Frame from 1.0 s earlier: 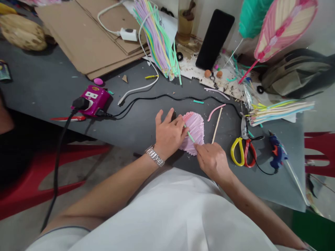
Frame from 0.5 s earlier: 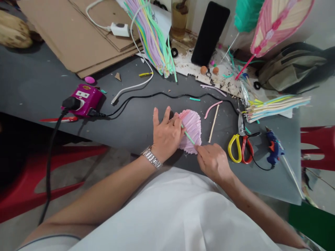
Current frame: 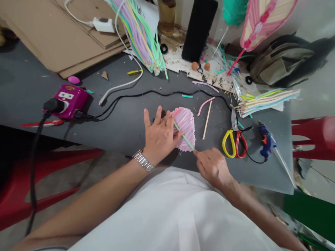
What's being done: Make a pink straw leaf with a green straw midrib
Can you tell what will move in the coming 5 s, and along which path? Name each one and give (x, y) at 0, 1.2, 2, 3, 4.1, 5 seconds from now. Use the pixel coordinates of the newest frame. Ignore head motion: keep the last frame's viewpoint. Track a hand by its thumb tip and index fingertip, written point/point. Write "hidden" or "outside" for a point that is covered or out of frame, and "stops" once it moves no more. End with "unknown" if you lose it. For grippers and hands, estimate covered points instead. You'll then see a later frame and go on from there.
light green straw: (187, 141) (187, 141) hidden (182, 136) (186, 141) (187, 140)
left hand: (180, 131)/(176, 118) (187, 138)/(179, 116) (184, 137)/(175, 116) (189, 138)/(176, 114) stops
right hand: (199, 155)/(196, 157) (198, 158)/(198, 163) (180, 128)/(178, 128) (198, 148)/(190, 145) (198, 156)/(194, 154) (196, 155)/(198, 164)

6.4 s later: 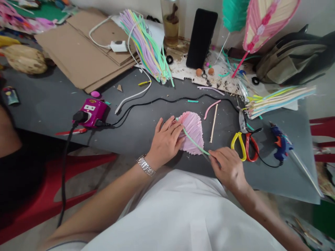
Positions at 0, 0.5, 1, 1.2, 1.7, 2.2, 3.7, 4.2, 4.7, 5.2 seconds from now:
light green straw: (195, 143) (200, 132) (201, 128) (202, 126) (199, 124) (199, 122) (197, 127) (195, 121) (177, 102) (177, 102)
blue hot glue gun: (281, 143) (281, 143) (281, 143) (281, 143) (281, 143) (281, 143) (281, 143) (281, 143) (281, 143) (289, 144)
left hand: (183, 138)/(184, 127) (181, 135)/(184, 129) (178, 130)/(184, 129) (176, 130)/(184, 128) (174, 127)/(180, 123) (170, 123)/(177, 118) (181, 128)/(183, 125) (185, 127)/(182, 126) (181, 121)/(176, 127) (182, 122)/(179, 127)
right hand: (213, 155)/(210, 156) (214, 136)/(213, 138) (217, 127)/(219, 133) (215, 124)/(215, 126) (208, 123)/(210, 124) (211, 115)/(214, 118) (208, 128)/(207, 130) (207, 122)/(206, 123) (301, 152)/(294, 149) (291, 149)/(289, 153)

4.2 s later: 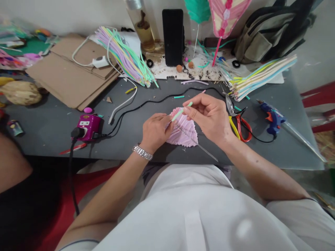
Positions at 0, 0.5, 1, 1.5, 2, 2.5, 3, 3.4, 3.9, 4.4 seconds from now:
light green straw: (180, 113) (162, 99) (160, 100) (156, 104) (154, 106) (151, 119) (145, 115) (145, 114) (145, 114) (144, 112)
blue hot glue gun: (273, 117) (273, 117) (277, 116) (280, 112) (209, 129) (195, 125) (191, 121) (189, 120) stops
left hand: (174, 122)/(172, 122) (169, 117)/(167, 124) (170, 117)/(170, 123) (168, 116)/(170, 120) (167, 119)/(172, 119) (165, 123)/(169, 120) (162, 120)/(164, 122) stops
right hand: (180, 108)/(185, 111) (286, 119)/(280, 118) (281, 120)/(281, 126) (281, 117)/(273, 121) (200, 137)/(199, 137) (184, 131)/(189, 137) (183, 129)/(187, 137) stops

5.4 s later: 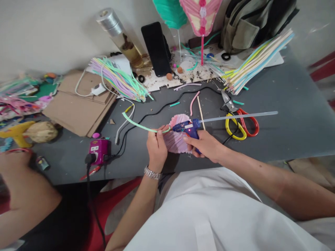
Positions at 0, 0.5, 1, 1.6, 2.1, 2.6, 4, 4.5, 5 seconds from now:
light green straw: (142, 128) (142, 127) (142, 125) (142, 126) (143, 126) (143, 127) (141, 125) (139, 125) (146, 122)
blue hot glue gun: (189, 128) (190, 129) (188, 131) (189, 131) (190, 129) (189, 128) (185, 133) (183, 133) (194, 131)
left hand: (160, 131)/(166, 129) (160, 130)/(165, 128) (160, 130)/(165, 128) (160, 130)/(165, 128) (160, 130)/(165, 128) (160, 130)/(165, 129) (159, 129)/(165, 128) (156, 127)/(164, 130) (158, 124)/(167, 131)
right hand: (184, 138)/(190, 145) (183, 141)/(189, 147) (181, 143)/(188, 148) (184, 142)/(190, 148) (184, 140)/(190, 145) (183, 138)/(190, 145) (180, 144)/(187, 148) (177, 144)/(184, 149) (185, 144)/(196, 154)

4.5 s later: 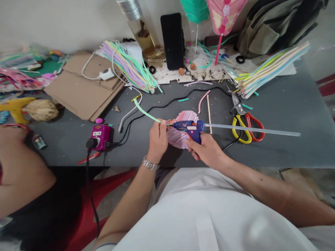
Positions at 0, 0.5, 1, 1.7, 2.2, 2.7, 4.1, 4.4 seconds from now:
light green straw: (148, 115) (156, 113) (161, 108) (165, 108) (165, 107) (164, 105) (166, 107) (166, 108)
blue hot glue gun: (192, 129) (204, 129) (206, 131) (200, 122) (200, 116) (194, 109) (184, 97) (184, 97)
left hand: (165, 120)/(171, 124) (168, 116)/(175, 125) (167, 105)/(175, 118) (163, 96)/(170, 104) (157, 88)/(164, 96) (160, 92)/(158, 87) (156, 85)/(157, 87) (157, 86)/(157, 88)
right hand: (184, 139)/(191, 145) (194, 140)/(202, 152) (196, 140)/(199, 141) (190, 131)/(192, 130) (188, 126)/(193, 128) (180, 118)/(186, 121) (173, 108)/(180, 111) (174, 109)/(181, 114)

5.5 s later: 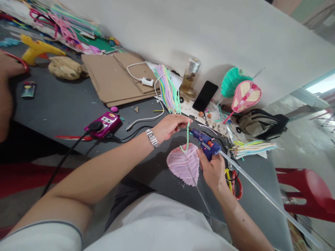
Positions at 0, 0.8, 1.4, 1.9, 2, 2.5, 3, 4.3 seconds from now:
blue hot glue gun: (208, 145) (208, 148) (209, 152) (209, 153) (209, 154) (208, 156) (208, 158) (208, 161)
right hand: (198, 149)/(200, 160) (198, 153)/(200, 162) (199, 157)/(203, 168) (199, 158)/(202, 169) (199, 158)/(202, 170) (199, 161)/(198, 165) (199, 163)/(198, 165) (199, 166)/(198, 166)

